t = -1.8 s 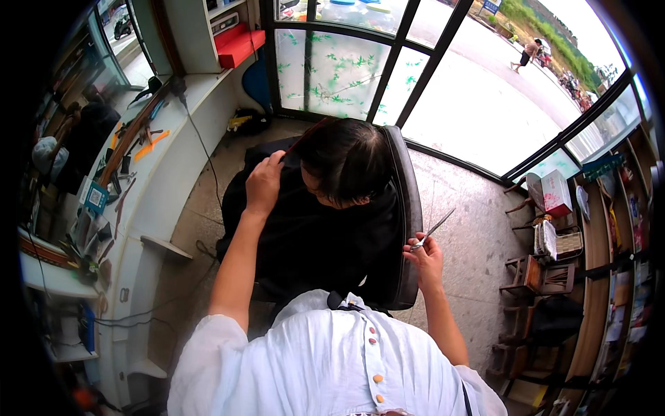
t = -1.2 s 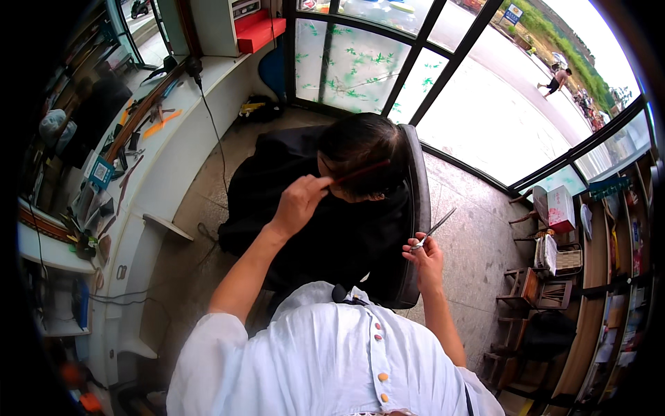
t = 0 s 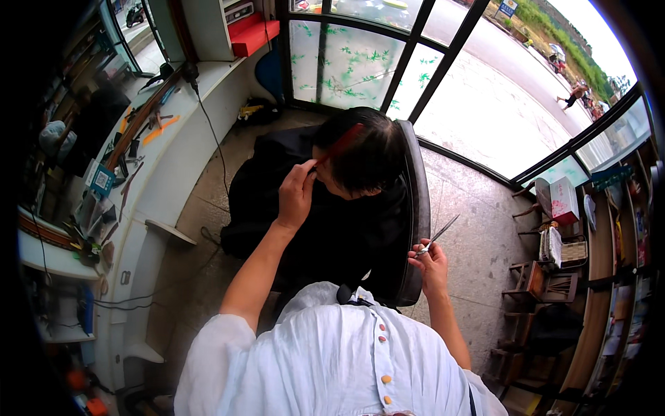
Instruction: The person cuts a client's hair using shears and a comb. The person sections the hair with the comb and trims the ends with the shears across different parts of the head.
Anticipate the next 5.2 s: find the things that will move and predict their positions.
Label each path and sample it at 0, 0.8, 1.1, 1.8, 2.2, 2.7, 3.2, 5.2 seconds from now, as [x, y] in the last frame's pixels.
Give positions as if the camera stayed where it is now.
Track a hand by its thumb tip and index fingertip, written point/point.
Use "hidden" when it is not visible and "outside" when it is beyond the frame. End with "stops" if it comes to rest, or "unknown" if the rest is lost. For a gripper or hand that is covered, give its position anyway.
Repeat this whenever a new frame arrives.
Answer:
red comb with black handle: [338, 146] [340, 164] [365, 205] [325, 125] [327, 122] [359, 178] [314, 184] [360, 151]
silver hair shears: [436, 236] [435, 236] [436, 240] [429, 245] [419, 243] [413, 271] [399, 259] [361, 201]
left hand: [314, 172]/[315, 160] [313, 184]/[317, 175] [328, 210]/[335, 201] [312, 152]/[310, 142] [311, 149]/[314, 140] [327, 194]/[332, 183] [276, 170]/[291, 165] [333, 123]/[354, 122]
right hand: [421, 245]/[421, 241] [419, 248]/[419, 242] [420, 250]/[421, 244] [411, 253]/[413, 248] [398, 254]/[402, 248] [390, 283]/[398, 272] [380, 273]/[385, 261] [341, 221]/[348, 210]

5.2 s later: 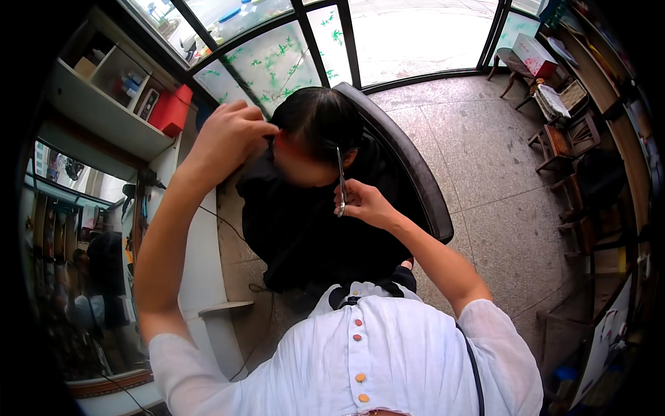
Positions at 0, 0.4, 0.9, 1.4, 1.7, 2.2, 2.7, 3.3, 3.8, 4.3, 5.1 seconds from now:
red comb with black handle: [298, 147] [300, 144] [304, 149] [309, 154] [302, 165] [304, 162] [306, 165] [307, 164] [318, 184] [323, 165] [314, 133]
silver hair shears: [341, 181] [342, 175] [345, 182] [343, 191] [338, 189] [345, 185] [349, 184] [351, 174] [337, 181] [347, 164] [386, 186]
left hand: [260, 142]/[275, 129] [260, 139]/[278, 125] [271, 141]/[287, 131] [270, 137]/[286, 129] [270, 145]/[284, 139] [270, 140]/[287, 130] [270, 139]/[286, 128] [278, 153]/[291, 143] [282, 157]/[298, 145] [287, 140]/[301, 129] [283, 164]/[282, 152]
right hand: [335, 210]/[336, 196] [337, 206]/[335, 191] [337, 212]/[337, 197] [333, 214]/[335, 199] [332, 209]/[331, 192] [338, 201]/[334, 192] [340, 196]/[338, 191] [344, 205]/[345, 194] [339, 210]/[339, 201] [346, 198]/[341, 188] [376, 214]/[373, 203]

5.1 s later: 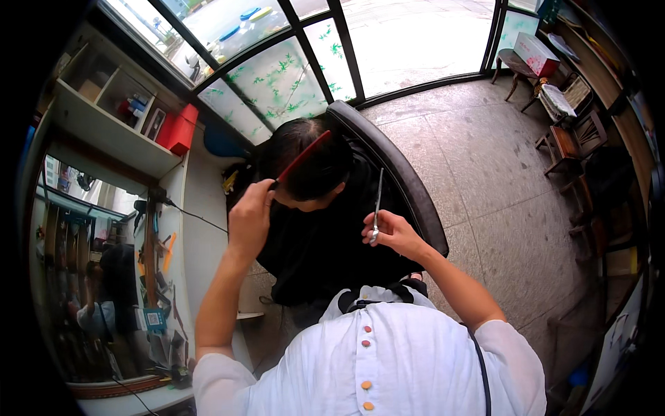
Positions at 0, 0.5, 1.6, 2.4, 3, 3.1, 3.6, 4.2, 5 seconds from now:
red comb with black handle: [300, 160] [354, 204] [309, 235] [293, 209] [290, 200] [292, 200] [295, 221] [321, 222] [302, 221]
silver hair shears: [377, 206] [409, 211] [321, 241] [331, 222] [330, 213] [333, 214] [327, 207] [316, 238] [325, 234]
left hand: [272, 191]/[271, 180] [321, 233]/[324, 220] [283, 249]/[286, 239] [266, 233]/[268, 221] [259, 228]/[262, 216] [265, 226]/[267, 214] [268, 240]/[272, 229] [285, 242]/[289, 231] [277, 243]/[279, 233]
right hand: [367, 235]/[365, 224] [396, 233]/[393, 225] [319, 263]/[320, 247] [318, 248]/[319, 238] [322, 241]/[320, 231] [324, 240]/[323, 229] [318, 237]/[318, 228] [312, 268]/[316, 252] [319, 263]/[316, 248]

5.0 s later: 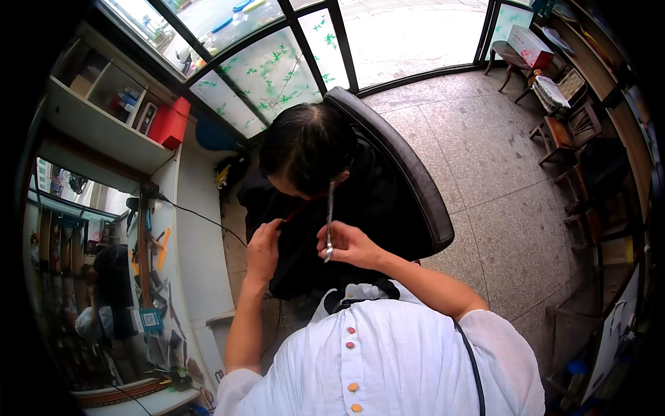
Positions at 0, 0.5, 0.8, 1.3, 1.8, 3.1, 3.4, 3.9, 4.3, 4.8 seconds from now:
red comb with black handle: [303, 208] [297, 192] [303, 205] [298, 192] [335, 216] [299, 207] [302, 190] [308, 200] [322, 197] [298, 217]
silver hair shears: [329, 220] [338, 204] [350, 200] [346, 192] [326, 225] [335, 201] [345, 197] [339, 193] [355, 188] [329, 204]
left hand: [277, 232]/[280, 221] [268, 224]/[272, 212] [276, 230]/[279, 218] [266, 221]/[270, 209] [299, 234]/[302, 223] [268, 234]/[271, 223] [276, 219]/[277, 208] [276, 229]/[278, 217] [297, 225]/[299, 213] [269, 238]/[273, 228]
right hand: [323, 251]/[320, 236] [332, 231]/[326, 223] [335, 232]/[331, 221] [337, 220]/[332, 213] [322, 253]/[322, 234] [324, 228]/[322, 220] [331, 224]/[329, 216] [330, 217]/[324, 211] [339, 213]/[334, 205] [316, 235]/[317, 224]

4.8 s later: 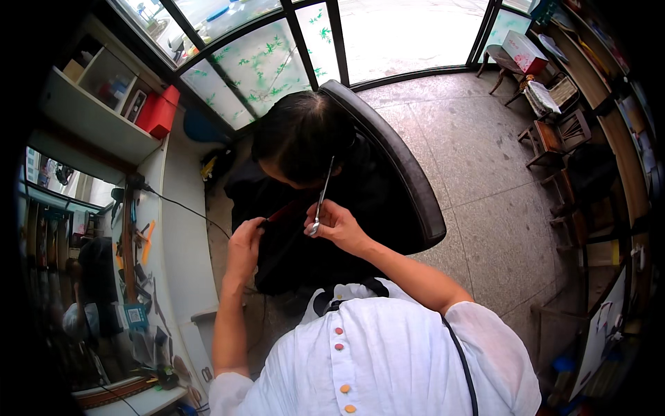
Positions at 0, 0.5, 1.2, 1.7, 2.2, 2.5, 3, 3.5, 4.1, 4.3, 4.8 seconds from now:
red comb with black handle: [289, 209] [295, 186] [297, 170] [311, 209] [308, 151] [332, 196] [295, 190] [324, 205] [302, 179] [298, 191] [301, 205]
silver hair shears: [322, 197] [337, 193] [340, 185] [323, 202] [351, 182] [354, 191] [339, 183] [343, 197] [342, 189] [354, 186] [345, 183]
left hand: [259, 231]/[263, 220] [265, 210]/[268, 199] [261, 204]/[265, 192] [275, 229]/[279, 217] [284, 194]/[284, 180] [309, 221]/[310, 209] [265, 222]/[267, 208] [290, 228]/[293, 217] [268, 215]/[270, 203] [275, 219]/[275, 208] [268, 232]/[270, 220]
right hand: [309, 227]/[309, 217] [321, 221]/[318, 210] [329, 212]/[322, 207] [322, 231]/[315, 225] [352, 198]/[339, 195] [345, 218]/[334, 209] [332, 206]/[323, 203] [339, 219]/[324, 214] [339, 205]/[327, 203] [354, 195]/[334, 197] [348, 189]/[329, 194]

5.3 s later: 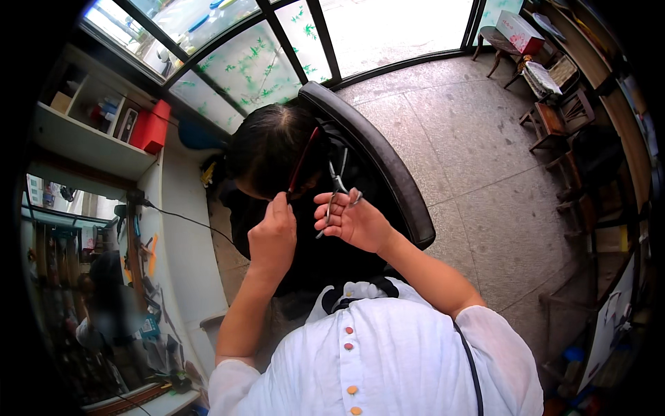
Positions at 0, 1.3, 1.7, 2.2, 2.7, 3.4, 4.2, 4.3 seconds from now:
red comb with black handle: [301, 162] [296, 130] [286, 134] [288, 137] [332, 190] [322, 210] [277, 183] [279, 157]
silver hair shears: [338, 187] [400, 156] [403, 159] [411, 158] [387, 167] [312, 202] [325, 176] [325, 173]
left hand: [290, 208]/[283, 195] [289, 179]/[278, 164] [267, 178]/[263, 164] [268, 183]/[268, 167] [297, 204]/[302, 191] [282, 214]/[285, 204] [242, 219]/[243, 209] [257, 204]/[254, 194]
right hand: [355, 188]/[322, 198] [421, 153]/[389, 169] [423, 155]/[394, 173] [429, 156]/[400, 172] [381, 200]/[373, 187] [310, 231]/[307, 222] [323, 202]/[316, 196] [327, 199]/[319, 195]

